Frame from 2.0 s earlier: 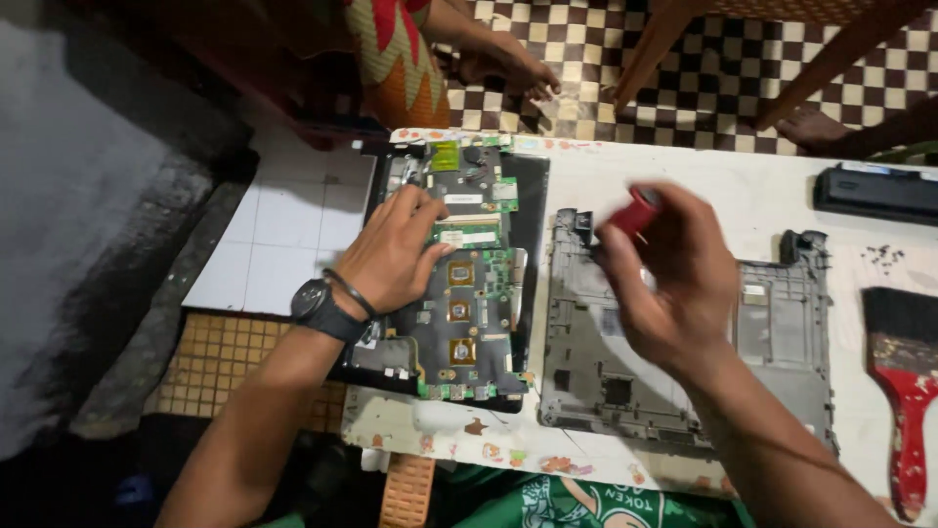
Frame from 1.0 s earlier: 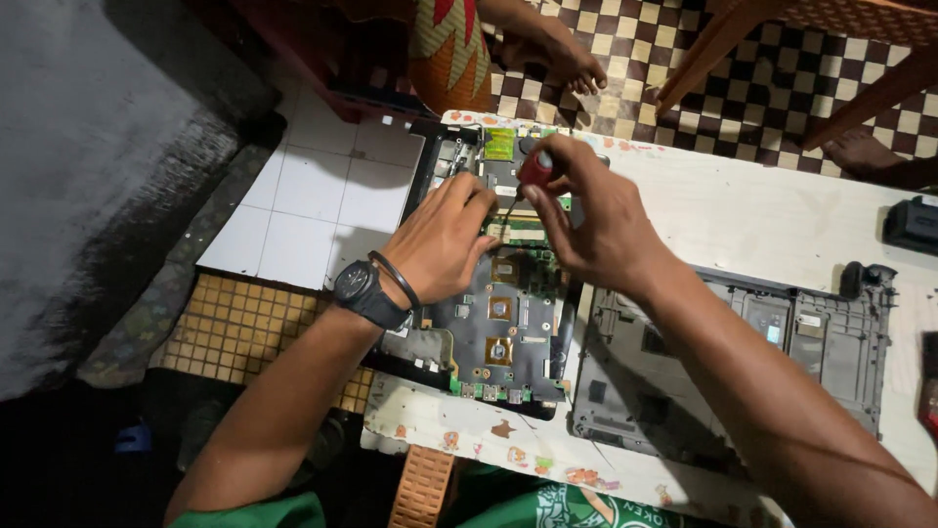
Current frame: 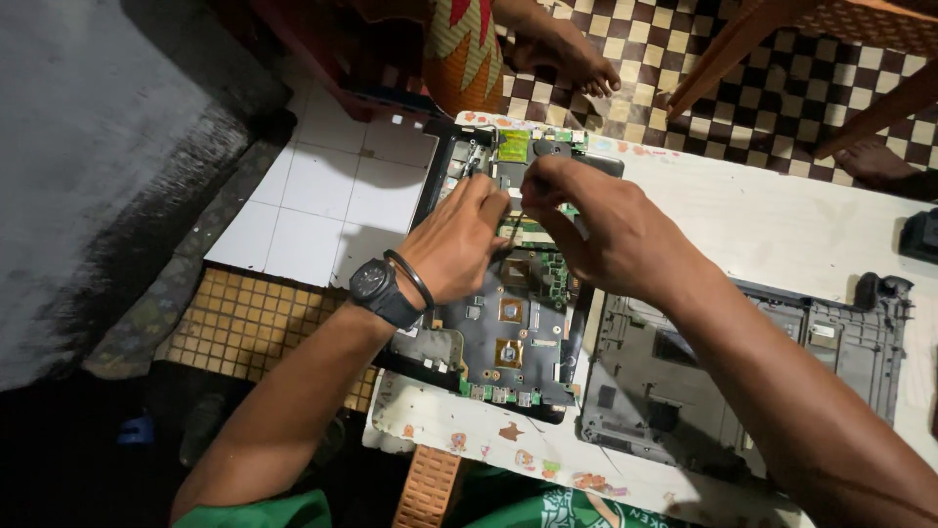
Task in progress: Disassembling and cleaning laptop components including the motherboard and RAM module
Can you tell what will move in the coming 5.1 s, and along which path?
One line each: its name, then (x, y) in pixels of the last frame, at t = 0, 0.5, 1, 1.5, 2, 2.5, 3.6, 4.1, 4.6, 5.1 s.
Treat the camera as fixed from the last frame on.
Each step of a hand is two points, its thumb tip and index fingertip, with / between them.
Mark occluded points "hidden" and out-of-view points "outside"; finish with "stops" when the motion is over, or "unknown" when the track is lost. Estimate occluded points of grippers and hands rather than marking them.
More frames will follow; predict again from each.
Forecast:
red-handled screwdriver: (526, 202) (526, 163) (543, 130) (570, 213) (567, 216) (564, 218) (548, 221) (524, 219) hidden hidden
left hand: (495, 237)/(501, 216) (510, 240)/(502, 212) (507, 241)/(502, 212) (509, 238)/(506, 210) (508, 241)/(507, 210) (510, 239)/(509, 206) (509, 244)/(516, 209) (503, 240)/(513, 211) (507, 244)/(517, 232) (514, 242)/(512, 227)
right hand: (537, 210)/(533, 197) (515, 165)/(536, 138) (540, 127)/(552, 100) (562, 246)/(571, 224) (560, 260)/(564, 225) (557, 252)/(561, 221) (547, 254)/(551, 225) (536, 211)/(549, 219) (536, 240)/(543, 230) (527, 243)/(544, 233)

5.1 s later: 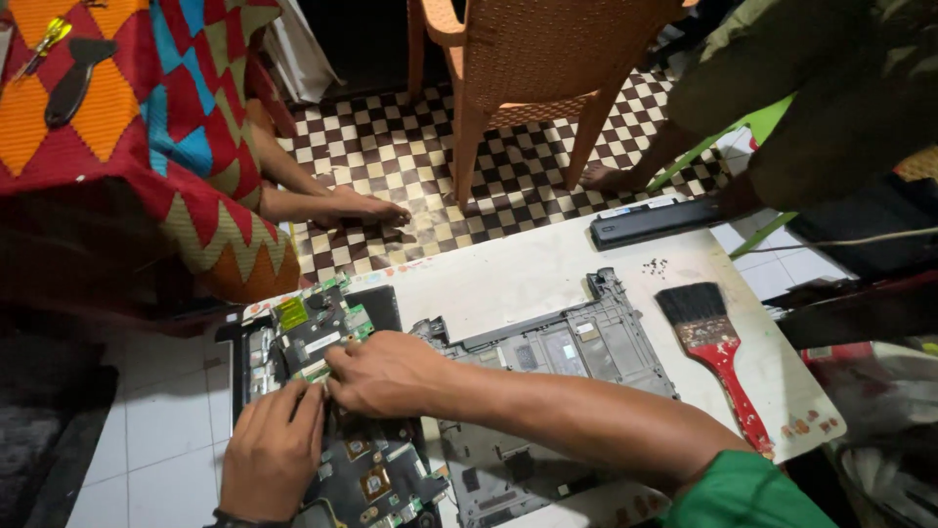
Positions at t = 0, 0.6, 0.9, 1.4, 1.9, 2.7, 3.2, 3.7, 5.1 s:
laptop motherboard: (346, 422) (335, 410) (335, 417) (338, 415) (338, 411) (339, 408) (339, 408) (334, 411) (327, 416)
left hand: (324, 400)/(317, 388) (316, 387)/(311, 390) (311, 394)/(296, 382) (316, 394)/(304, 382) (320, 389)/(304, 376) (323, 386)/(304, 360) (321, 383)/(309, 363) (313, 387)/(305, 359) (310, 411)/(313, 395)
right hand: (336, 394)/(349, 377) (357, 374)/(341, 353) (362, 372)/(350, 350) (369, 372)/(353, 356) (365, 379)/(348, 346) (366, 370)/(354, 345) (362, 368)/(343, 334) (367, 361)/(339, 341) (381, 405)/(365, 388)

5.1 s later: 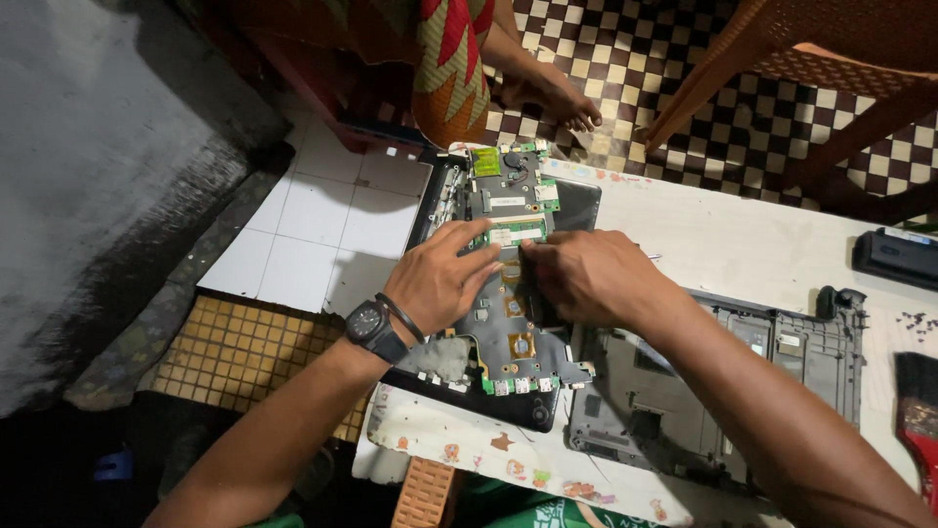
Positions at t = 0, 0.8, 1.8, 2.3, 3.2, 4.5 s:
red-handled screwdriver: hidden (537, 248) (533, 245) (532, 247) (529, 249) (637, 227)
left hand: (492, 266)/(498, 253) (493, 264)/(498, 254) (492, 264)/(499, 251) (494, 243)/(496, 221) (500, 241)/(491, 226) (504, 240)/(501, 221)
right hand: (556, 297)/(542, 273) (532, 254)/(527, 248) (535, 252)/(528, 243) (535, 254)/(528, 251) (540, 260)/(526, 247) (638, 246)/(625, 225)

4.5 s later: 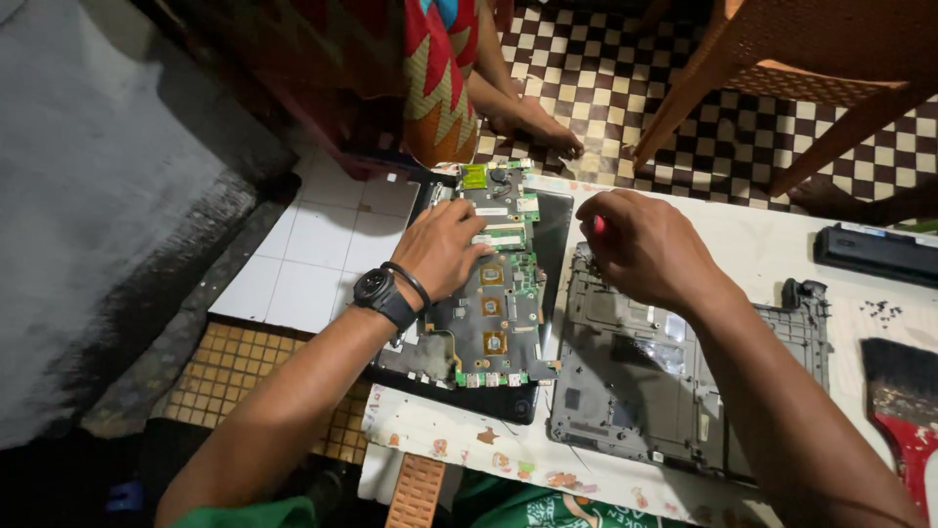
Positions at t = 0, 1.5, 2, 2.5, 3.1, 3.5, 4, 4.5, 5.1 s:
red-handled screwdriver: (598, 227) (546, 310) (685, 312) (847, 314) (863, 378) (856, 375) (860, 399) stops
red-handled paintbrush: (909, 428) (909, 428) (909, 428) (909, 428) (909, 428) (909, 428) (910, 434) (924, 436) (802, 401)
left hand: (485, 247)/(482, 230) (488, 249)/(479, 230) (487, 251)/(479, 230) (527, 318)/(514, 274) (639, 465)/(634, 427) (647, 469)/(642, 438) (625, 465)/(619, 437) (637, 467)/(625, 434) (635, 465)/(624, 436)
right hand: (600, 244)/(588, 225) (554, 323)/(545, 315) (575, 331)/(567, 307) (834, 317)/(829, 310) (869, 387)/(880, 362) (849, 380)/(875, 358) (921, 446)/outside (924, 457)/outside (833, 442)/(816, 388)

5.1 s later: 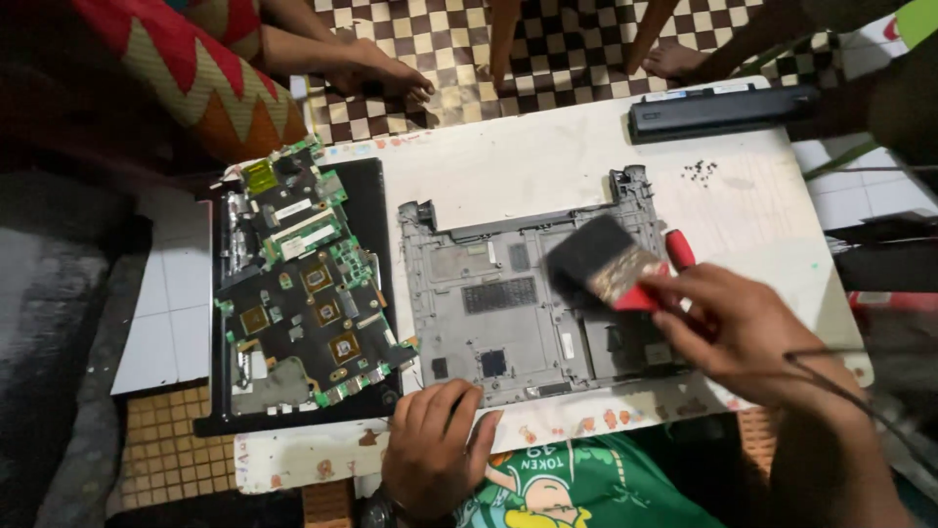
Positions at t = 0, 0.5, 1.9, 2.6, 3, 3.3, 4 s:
red-handled paintbrush: (639, 290) (549, 349) (356, 230) (285, 347) (315, 317) (365, 311) (366, 246)
left hand: (499, 415)/(482, 391) (497, 415)/(479, 394) (500, 464)/(453, 407) stops
right hand: (661, 324)/(639, 278) (595, 348)/(570, 300) (430, 199)/(435, 176) (434, 271)/(443, 288) (446, 253)/(441, 231) (466, 252)/(468, 247) (426, 210)/(433, 224)

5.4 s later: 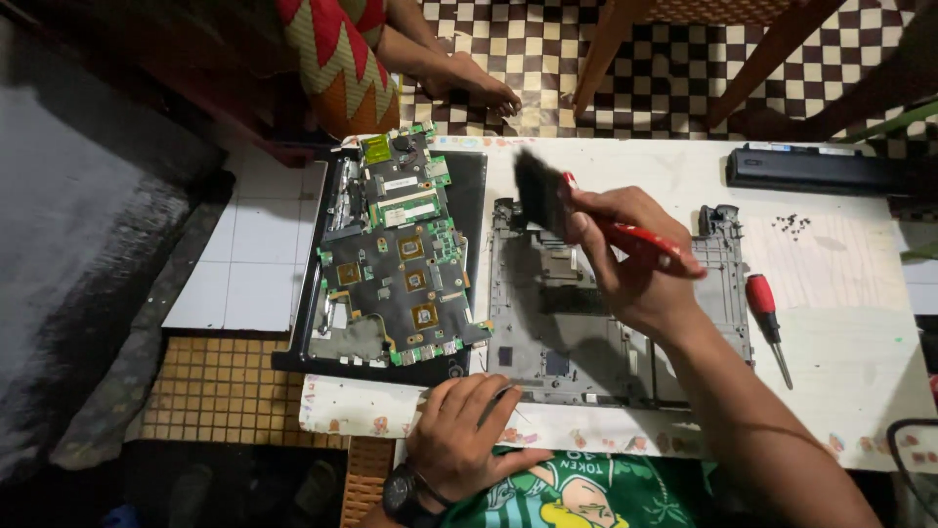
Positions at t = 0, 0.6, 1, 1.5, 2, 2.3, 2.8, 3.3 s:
red-handled paintbrush: (589, 217) (609, 245) (691, 240) (733, 241) (734, 296) (789, 270) (812, 228) (839, 197)
right hand: (578, 221)/(574, 203) (605, 236)/(594, 225) (693, 210)/(673, 221) (720, 258)/(721, 225) (736, 303)/(713, 282) (786, 277)/(779, 258) (821, 201)/(795, 219) (871, 173)/(851, 195)

